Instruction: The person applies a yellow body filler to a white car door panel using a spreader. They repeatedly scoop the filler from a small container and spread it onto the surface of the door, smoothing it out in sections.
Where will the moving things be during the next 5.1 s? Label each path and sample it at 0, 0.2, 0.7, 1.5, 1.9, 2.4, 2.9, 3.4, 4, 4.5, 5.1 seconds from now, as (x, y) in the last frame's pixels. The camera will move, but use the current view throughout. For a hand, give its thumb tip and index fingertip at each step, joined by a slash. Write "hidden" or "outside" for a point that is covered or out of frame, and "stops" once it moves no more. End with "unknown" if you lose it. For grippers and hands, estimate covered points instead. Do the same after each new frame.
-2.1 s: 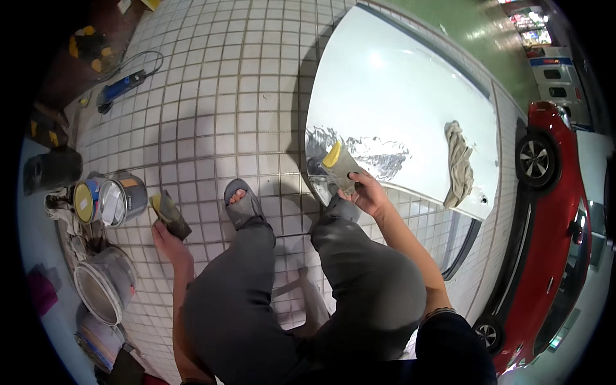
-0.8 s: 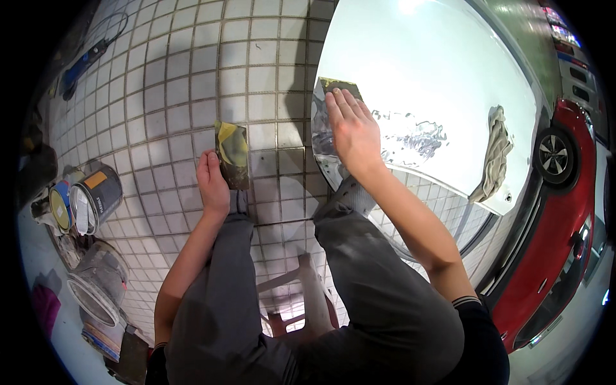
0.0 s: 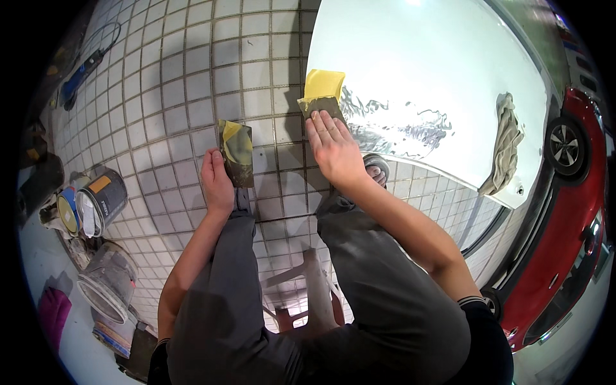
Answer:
metal filler spreader: (321, 112) (321, 118) (326, 138) (353, 130) (310, 140) (285, 59) (278, 49) (287, 72) (285, 81) (383, 105) (411, 134)
metal filler spreader: (237, 153) (238, 153) (237, 154) (263, 166) (276, 159) (227, 153) (209, 155) (218, 153) (214, 156) (228, 159) (239, 159)
left hand: (215, 152)/(226, 153) (216, 152)/(227, 153) (215, 153)/(226, 153) (238, 158)/(244, 158) (246, 154)/(249, 152) (200, 155)/(211, 155) (182, 159)/(195, 157) (190, 157)/(201, 154) (188, 161)/(199, 156) (202, 160)/(213, 158) (209, 159)/(219, 156)
right hand: (318, 144)/(314, 120) (318, 150)/(315, 126) (329, 169)/(323, 148) (357, 146)/(358, 125) (322, 163)/(321, 140) (305, 73)/(310, 61) (295, 57)/(299, 55) (299, 91)/(300, 86) (300, 99)/(310, 89) (385, 120)/(388, 115) (411, 146)/(415, 140)

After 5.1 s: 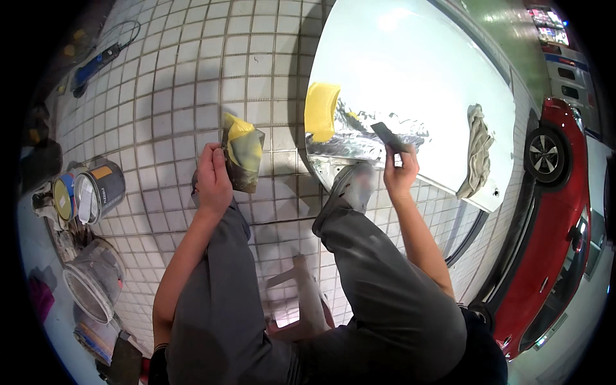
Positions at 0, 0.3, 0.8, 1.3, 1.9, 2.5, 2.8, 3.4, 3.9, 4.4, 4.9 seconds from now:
metal filler spreader: (389, 138) (396, 120) (402, 126) (364, 135) (335, 144) (307, 146) (320, 147) (354, 131) (367, 111) (381, 94) (360, 85)
metal filler spreader: (243, 153) (263, 149) (328, 135) (313, 147) (276, 136) (276, 128) (301, 132) (284, 165) (140, 190) (152, 293) (152, 279)
left hand: (217, 150)/(225, 150) (231, 142)/(237, 144) (303, 115)/(302, 117) (288, 135)/(290, 136) (248, 136)/(253, 132) (262, 149)/(263, 138) (291, 161)/(289, 147) (270, 159)/(267, 154) (121, 200)/(129, 191) (146, 305)/(148, 296) (146, 290)/(148, 282)
right hand: (389, 149)/(392, 142) (375, 136)/(398, 120) (383, 147)/(406, 128) (354, 152)/(354, 145) (342, 154)/(336, 146) (312, 154)/(306, 154) (325, 153)/(323, 153) (356, 142)/(357, 137) (376, 120)/(376, 114) (399, 100)/(397, 88) (382, 88)/(376, 78)

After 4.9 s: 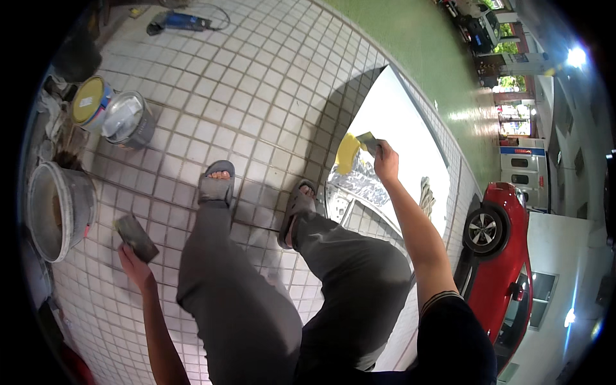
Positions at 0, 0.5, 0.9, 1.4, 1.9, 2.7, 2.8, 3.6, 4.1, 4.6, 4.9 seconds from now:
metal filler spreader: (368, 143) (362, 137) (357, 134) (351, 139) (352, 147) (344, 165) (343, 168) (336, 179) (330, 192) (354, 145) (354, 138)
metal filler spreader: (137, 239) (217, 163) (207, 169) (207, 172) (208, 172) (205, 171) (206, 172) (207, 174) stops
left hand: (126, 246)/(128, 241) (201, 162)/(206, 161) (192, 169)/(199, 166) (193, 171)/(196, 168) (194, 170)/(198, 168) (192, 170)/(196, 167) (192, 171)/(196, 168) (197, 170)/(201, 170) stops
right hand: (380, 147)/(378, 142) (373, 139)/(369, 133) (369, 137)/(364, 132) (362, 148)/(357, 139) (358, 159)/(353, 149) (348, 174)/(344, 165) (347, 177)/(343, 167) (337, 190)/(335, 177) (332, 201)/(329, 191) (367, 156)/(363, 148) (366, 149)/(361, 140)

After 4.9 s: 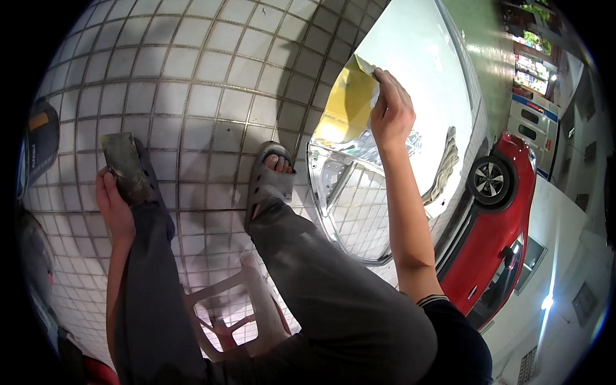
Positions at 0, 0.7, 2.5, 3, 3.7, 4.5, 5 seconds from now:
metal filler spreader: (367, 68) (331, 134) (399, 88) (370, 64) (337, 121) (315, 163) (372, 126)
metal filler spreader: (126, 169) (127, 168) (154, 156) (146, 160) (145, 158) (144, 159) (178, 139)
left hand: (106, 175)/(115, 166) (107, 174)/(116, 164) (127, 156)/(136, 148) (123, 162)/(131, 153) (123, 160)/(132, 150) (122, 160)/(132, 152) (144, 136)/(156, 131)
right hand: (386, 90)/(379, 73) (335, 151)/(329, 135) (408, 106)/(410, 96) (387, 80)/(381, 68) (342, 136)/(336, 124) (321, 178)/(314, 167) (379, 141)/(389, 130)

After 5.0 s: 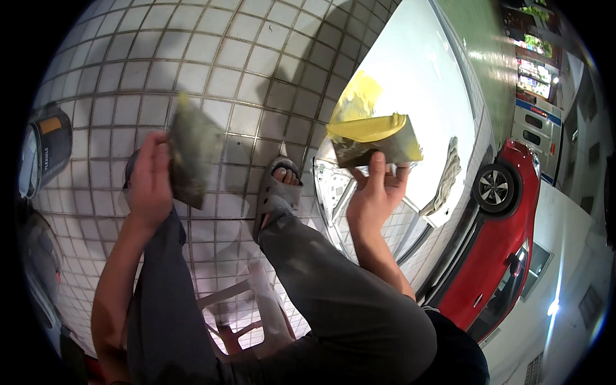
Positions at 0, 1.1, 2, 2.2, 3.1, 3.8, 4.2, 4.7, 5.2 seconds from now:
metal filler spreader: (374, 141) (319, 161) (367, 63) (349, 87) (295, 116) (337, 128) (276, 157) (250, 145) (266, 138)
metal filler spreader: (194, 152) (260, 167) (202, 140) (203, 140) (202, 137) (245, 155) (214, 135) (183, 107) (233, 127)
left hand: (162, 148)/(173, 143) (216, 160)/(220, 154) (155, 149)/(169, 140) (154, 148)/(167, 141) (154, 147)/(167, 139) (200, 149)/(206, 145) (171, 136)/(180, 131) (150, 122)/(158, 112) (208, 152)/(210, 140)
right hand: (381, 156)/(391, 145) (300, 187)/(299, 173) (368, 65)/(377, 64) (352, 86)/(360, 85) (303, 134)/(307, 128) (322, 155)/(349, 131) (249, 177)/(254, 150) (263, 149)/(261, 129) (271, 143)/(283, 163)

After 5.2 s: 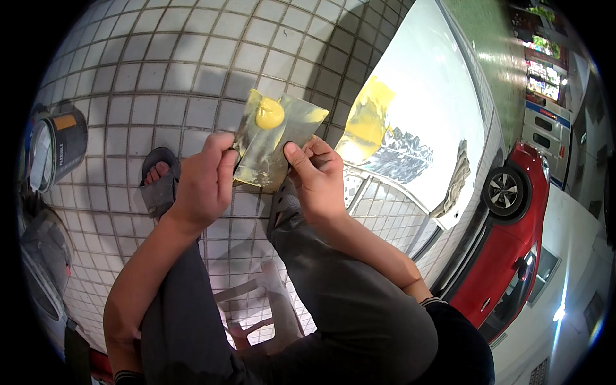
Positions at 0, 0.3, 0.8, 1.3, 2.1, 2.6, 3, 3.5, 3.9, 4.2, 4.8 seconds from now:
metal filler spreader: (284, 141) (289, 140) (415, 141) (410, 114) (389, 110) (394, 125) (390, 138) (382, 153) (371, 168) (367, 183) (404, 137)
metal filler spreader: (253, 130) (262, 143) (183, 138) (180, 156) (184, 159) (185, 158) (191, 157) stops
left hand: (229, 153)/(231, 142) (242, 163)/(242, 150) (159, 140)/(164, 136) (158, 157)/(162, 152) (163, 158)/(167, 153) (166, 156)/(168, 150) (171, 155)/(173, 149) stops
right hand: (289, 145)/(300, 165) (293, 148)/(301, 161) (423, 150)/(423, 142) (421, 121)/(423, 114) (410, 126)/(404, 113) (401, 140)/(397, 125) (395, 148)/(391, 138) (387, 164)/(383, 152) (374, 180)/(369, 166) (373, 191)/(368, 180) (413, 154)/(410, 140)

